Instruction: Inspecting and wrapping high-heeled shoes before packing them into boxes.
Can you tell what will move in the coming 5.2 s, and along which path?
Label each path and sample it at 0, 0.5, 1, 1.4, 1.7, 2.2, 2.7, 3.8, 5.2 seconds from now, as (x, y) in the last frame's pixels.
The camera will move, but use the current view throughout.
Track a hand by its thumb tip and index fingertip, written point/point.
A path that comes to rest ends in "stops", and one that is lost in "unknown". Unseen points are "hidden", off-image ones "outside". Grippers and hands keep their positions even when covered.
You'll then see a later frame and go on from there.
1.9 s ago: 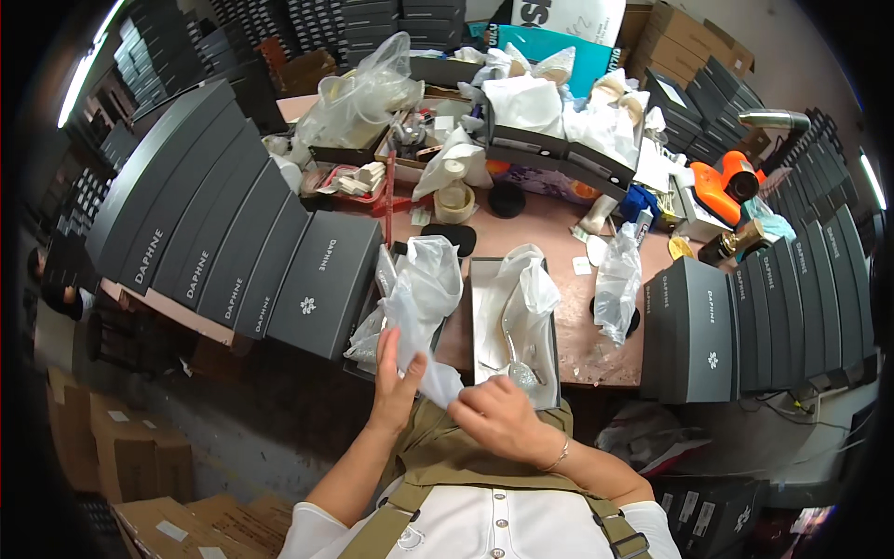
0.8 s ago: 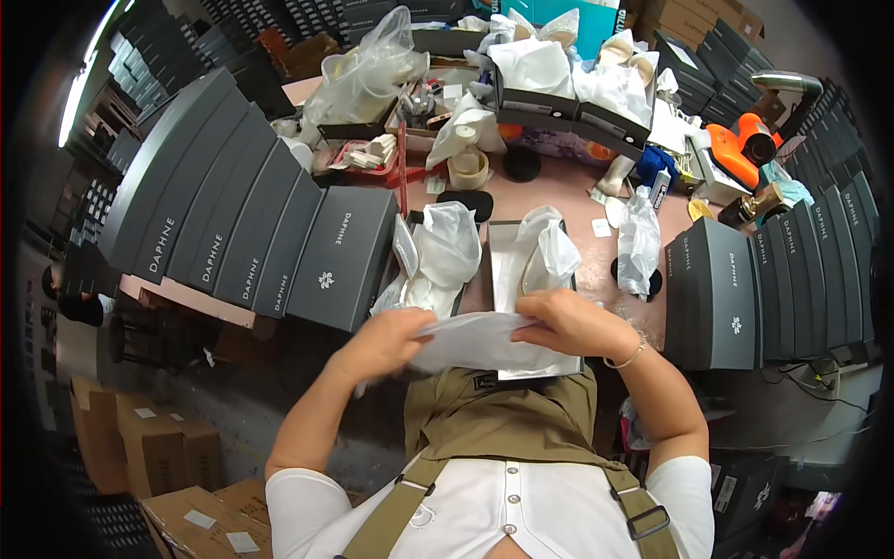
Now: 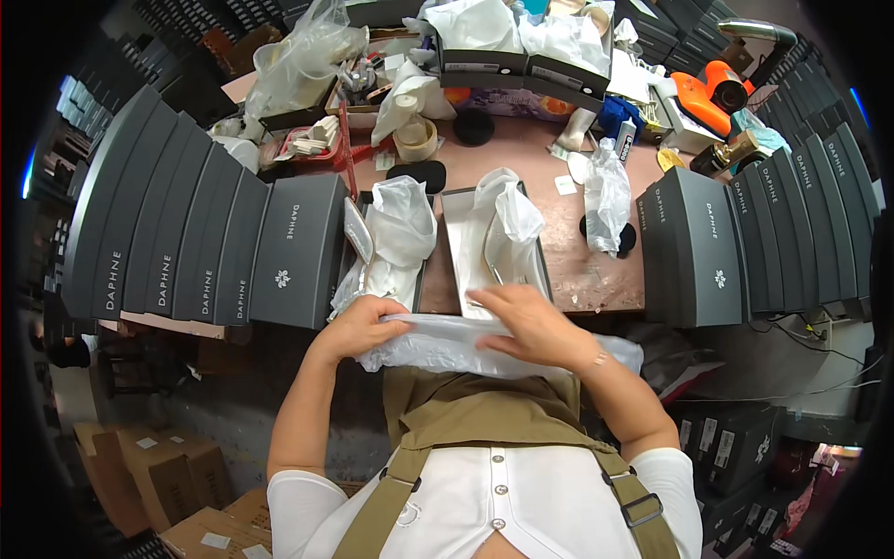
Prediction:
translucent white wrapping sheet: (468, 347) (457, 327) (458, 324) (580, 262) (590, 250) (450, 270) (452, 300) (482, 323) (478, 290)
silver rhinestone high-heeled shoe: (493, 259) (493, 259) (493, 259) (493, 259) (497, 278) (455, 380) (486, 396) (465, 374) (450, 345)
left hand: (406, 328)/(407, 324) (381, 311)/(373, 268) (383, 281)/(379, 264) (455, 268)/(444, 252) (489, 264)/(477, 254) (429, 326)/(478, 337) (471, 340)/(478, 319) (470, 341)/(468, 309) (438, 317)/(431, 273)
right hand: (485, 325)/(484, 303) (507, 315)/(510, 311) (488, 331)/(492, 322) (602, 284)/(599, 283) (610, 286)/(607, 280) (502, 288)/(496, 274) (522, 322)/(516, 308) (518, 300)/(506, 276) (521, 273)/(525, 274)

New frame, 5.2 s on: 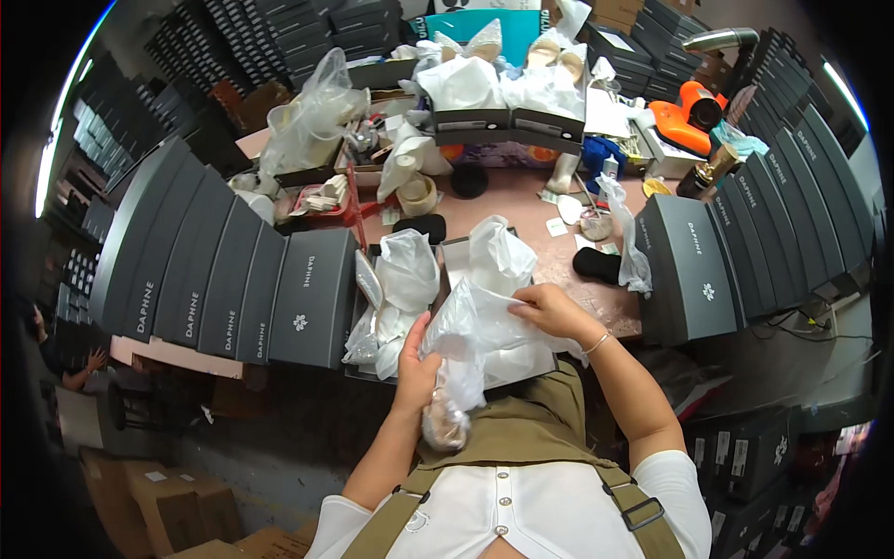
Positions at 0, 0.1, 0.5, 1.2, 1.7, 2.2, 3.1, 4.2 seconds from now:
translucent white wrapping sheet: (475, 328) (465, 328) (451, 345) (448, 356) (443, 342) (446, 326) (485, 322) (475, 332)
silver rhinestone high-heeled shoe: (451, 377) (452, 375) (466, 388) (463, 392) (463, 388) (466, 380) (485, 375) (482, 384)
left hand: (441, 356)/(432, 316) (438, 353)/(422, 316) (430, 359)/(432, 335) (440, 363)/(428, 320) (439, 352)/(432, 316) (454, 355)/(432, 311) (482, 339)/(474, 307) (462, 367)/(453, 319)
right hand: (513, 310)/(518, 311) (502, 299)/(507, 300) (457, 381)/(454, 366) (468, 391)/(467, 377) (466, 371)/(457, 362) (464, 350)/(460, 321) (495, 361)/(499, 322) (498, 363)/(496, 356)

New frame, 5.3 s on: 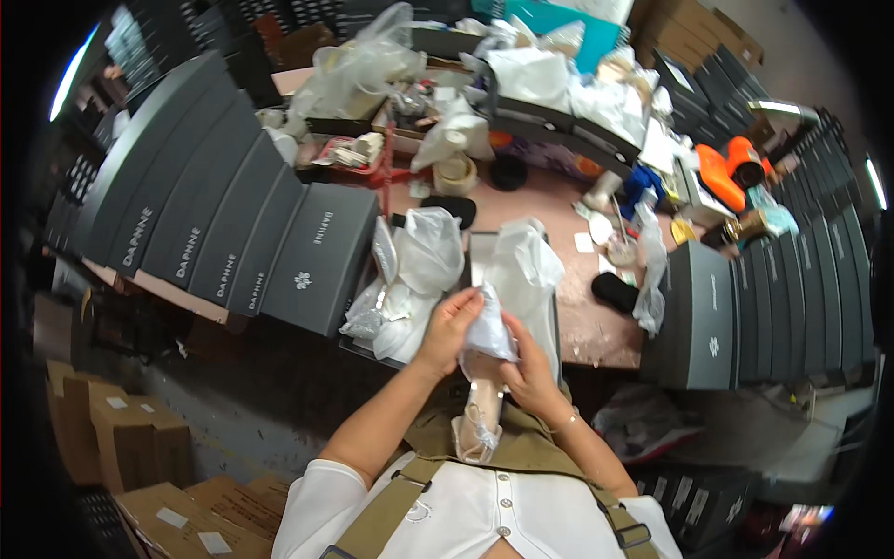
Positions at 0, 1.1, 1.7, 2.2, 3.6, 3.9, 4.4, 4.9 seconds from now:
translucent white wrapping sheet: (487, 326) (513, 281) stops
silver rhinestone high-heeled shoe: (483, 382) (509, 319) stops
red ruler: (387, 175) (387, 175) (387, 175) (387, 175) (387, 175) (387, 175) (406, 161) (436, 88)
left hand: (477, 301)/(488, 287) (341, 229)/(340, 221) (346, 226)/(345, 220) (345, 225)/(345, 222) (333, 193)/(344, 186) (337, 191)/(354, 181) stops
right hand: (515, 359)/(511, 311) (393, 117)/(397, 122) (407, 149)/(408, 148) (392, 105)/(397, 111) (393, 96)/(397, 93) (398, 122)/(399, 120) (412, 171)/(406, 163) (429, 95)/(433, 96)

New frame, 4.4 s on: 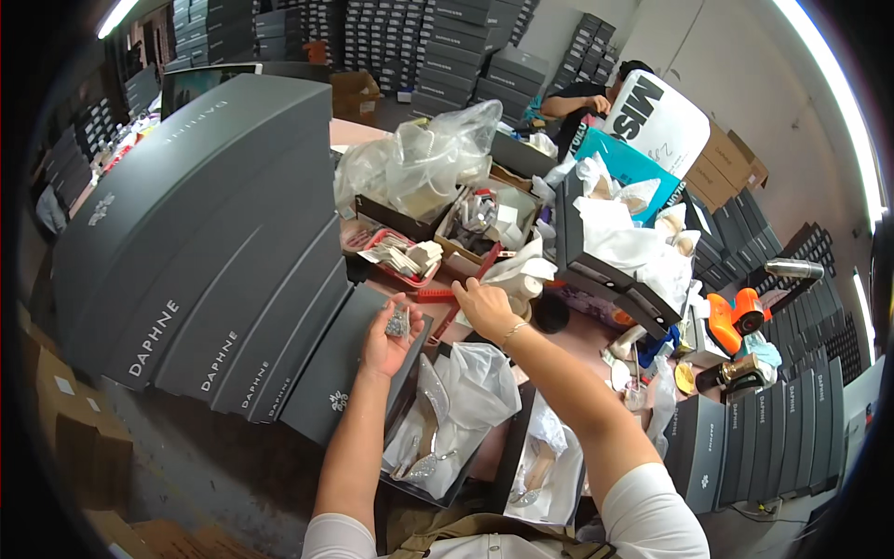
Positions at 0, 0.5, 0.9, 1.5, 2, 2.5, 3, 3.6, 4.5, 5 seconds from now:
small clear bag of rhinestones: (398, 323) (407, 324) (409, 324) (402, 321) (532, 468) (575, 499) (600, 480) (592, 481) stops
red ruler: (467, 291) (511, 216) (441, 197) (440, 223) stops
left hand: (390, 307)/(403, 295) (397, 306)/(412, 297) (398, 304)/(414, 297) (386, 301)/(410, 294) (498, 457)/(494, 432) (573, 498)/(573, 487) (599, 467)/(597, 467) (594, 478)/(590, 475) (594, 468)/(592, 472) (599, 474)/(595, 480)
right hand: (469, 301)/(464, 290) (503, 221)/(504, 222) (457, 194)/(459, 196) (419, 280)/(410, 261) (540, 474)/(537, 466) (601, 499)/(603, 492) (604, 478)/(608, 478) (595, 484)/(597, 482) (595, 481)/(595, 475) (606, 478)/(601, 481)

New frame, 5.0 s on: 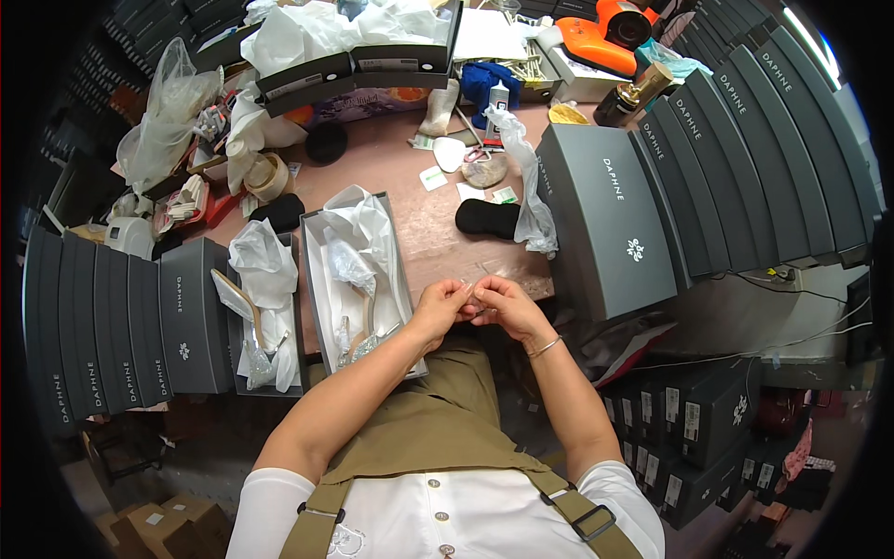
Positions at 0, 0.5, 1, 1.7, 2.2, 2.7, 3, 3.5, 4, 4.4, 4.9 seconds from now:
small clear bag of rhinestones: (471, 300) (471, 300) (468, 298) (432, 281) (362, 302) (362, 301) (325, 289) (300, 346) (332, 415) (317, 404) (294, 419)
left hand: (469, 285)/(472, 293) (465, 285)/(468, 295) (465, 284)/(468, 292) (418, 278)/(424, 286) (356, 315)/(365, 325) (351, 311)/(362, 318) (313, 293)/(320, 293) (285, 354)/(293, 355) (331, 412)/(328, 386) (299, 412)/(308, 400) (275, 413)/(286, 406)
right hand: (480, 286)/(479, 292) (482, 294)/(479, 290) (471, 285)/(475, 285) (453, 192)/(450, 203) (411, 131)/(414, 130) (411, 124)/(416, 123) (371, 243)/(367, 211) (330, 363)/(317, 346) (345, 414)/(330, 411) (337, 396)/(334, 387) (314, 419)/(311, 410)

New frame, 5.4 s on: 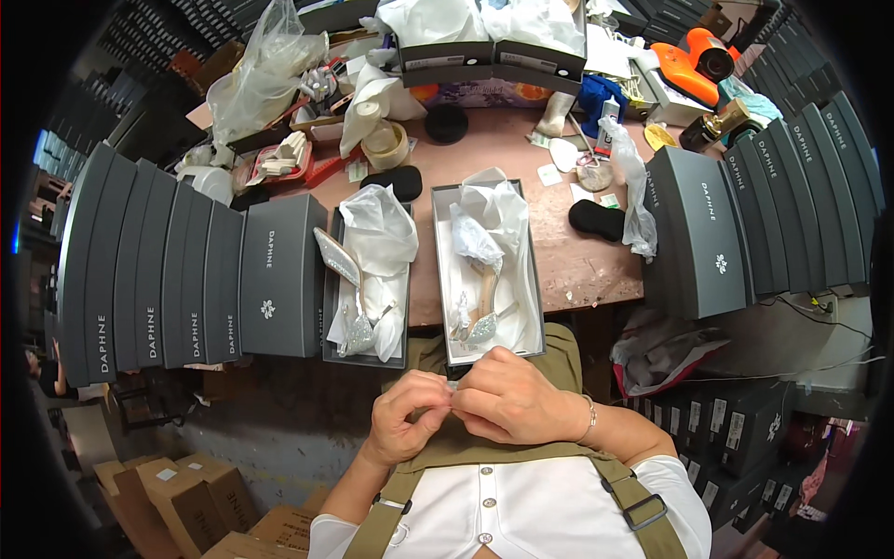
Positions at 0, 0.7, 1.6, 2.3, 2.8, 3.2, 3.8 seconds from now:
small clear bag of rhinestones: (451, 393) (456, 403) (457, 381) (329, 154) hidden hidden hidden
left hand: (451, 407)/(446, 398) (453, 403)/(447, 396) (434, 383)/(433, 376) (313, 164)/(316, 157) (299, 124)/(300, 118) (305, 201)/(307, 198) (349, 308)/(347, 311)
right hand: (466, 416)/(467, 407) (474, 414)/(475, 408) (481, 384)/(481, 378) (473, 324)/(467, 290) (492, 275)/(490, 258) (597, 180)/(603, 185) (595, 98)/(598, 91)

